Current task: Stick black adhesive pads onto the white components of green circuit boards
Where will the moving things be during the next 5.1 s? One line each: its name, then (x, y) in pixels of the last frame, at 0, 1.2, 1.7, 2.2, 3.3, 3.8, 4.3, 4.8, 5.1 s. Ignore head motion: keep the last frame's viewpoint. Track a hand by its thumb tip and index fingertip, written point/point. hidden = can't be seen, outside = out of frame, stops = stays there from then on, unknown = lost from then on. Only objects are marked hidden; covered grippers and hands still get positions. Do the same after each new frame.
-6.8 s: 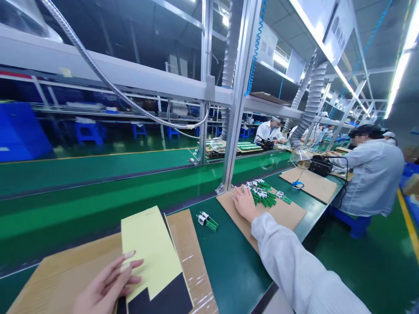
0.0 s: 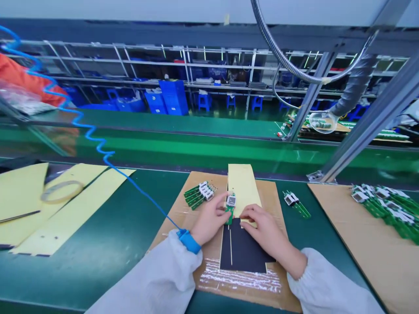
green circuit board with white component: (230, 208) (233, 208) (240, 209) (242, 211) stops
black adhesive pad: hidden (243, 220) (256, 196) (243, 209) (243, 209) (243, 208) (240, 208) stops
left hand: (232, 213)/(231, 193) (236, 213)/(234, 195) (246, 213)/(236, 191) (250, 217)/(238, 192) (246, 209)/(238, 191) (244, 209)/(238, 192) (241, 210)/(237, 192) stops
right hand: (243, 222)/(239, 220) (244, 217)/(244, 221) (262, 197)/(262, 195) (248, 210)/(249, 209) (247, 212)/(249, 210) (247, 209)/(248, 208) (244, 209)/(249, 193) (243, 211)/(241, 195) (241, 212)/(239, 195)

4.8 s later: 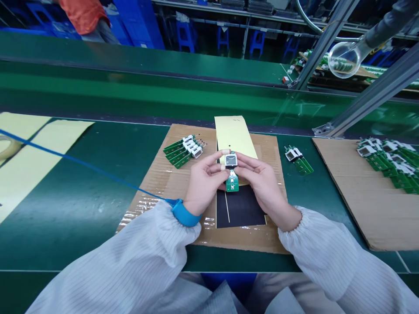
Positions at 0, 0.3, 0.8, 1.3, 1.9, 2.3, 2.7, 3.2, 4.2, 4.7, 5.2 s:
green circuit board with white component: (231, 172) (231, 172) (230, 171) (234, 170) (316, 143) (307, 152) (306, 157) stops
green circuit board with white component: (191, 155) (191, 155) (191, 155) (191, 155) (191, 155) (191, 155) (191, 155) (201, 152) (221, 166) stops
left hand: (234, 170)/(229, 150) (233, 170)/(229, 151) (233, 166)/(228, 149) (235, 166)/(228, 149) (200, 148)/(196, 146) (194, 151)/(181, 152) (191, 158)/(185, 157) (197, 156)/(196, 149) (223, 169)/(224, 149) stops
right hand: (233, 169)/(232, 152) (232, 170)/(230, 152) (234, 170)/(230, 151) (235, 168)/(231, 151) (313, 144)/(307, 137) (306, 153)/(297, 148) (306, 151)/(303, 141) (237, 180)/(226, 178) (236, 180)/(228, 180) (232, 175)/(233, 180) (234, 174)/(233, 179)

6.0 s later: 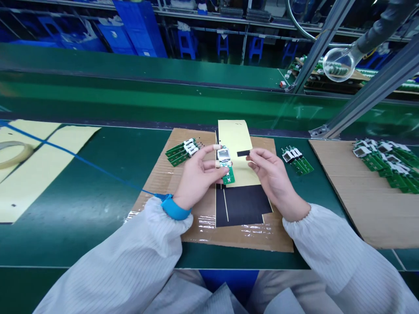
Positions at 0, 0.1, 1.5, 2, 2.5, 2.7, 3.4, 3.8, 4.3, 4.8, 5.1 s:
green circuit board with white component: (225, 165) (229, 166) (233, 171) (235, 171) (235, 171) (235, 171) (234, 172) stops
black adhesive pad: (244, 154) (244, 154) (254, 146) (232, 168) (233, 167) (232, 167) (233, 167) (232, 168) (232, 171) stops
left hand: (231, 169)/(221, 147) (234, 170)/(223, 148) (241, 177)/(229, 151) (243, 179)/(229, 150) (242, 174)/(229, 150) (240, 171)/(230, 150) (238, 168)/(229, 152) (236, 170)/(227, 154) stops
right hand: (249, 156)/(249, 155) (250, 156)/(250, 155) (256, 156)/(257, 152) (238, 169)/(238, 169) (239, 167)/(239, 167) (239, 168)/(239, 166) (237, 169)/(240, 166) (236, 170)/(241, 153) (236, 172)/(232, 156) (233, 172)/(232, 155) (232, 172)/(231, 156)

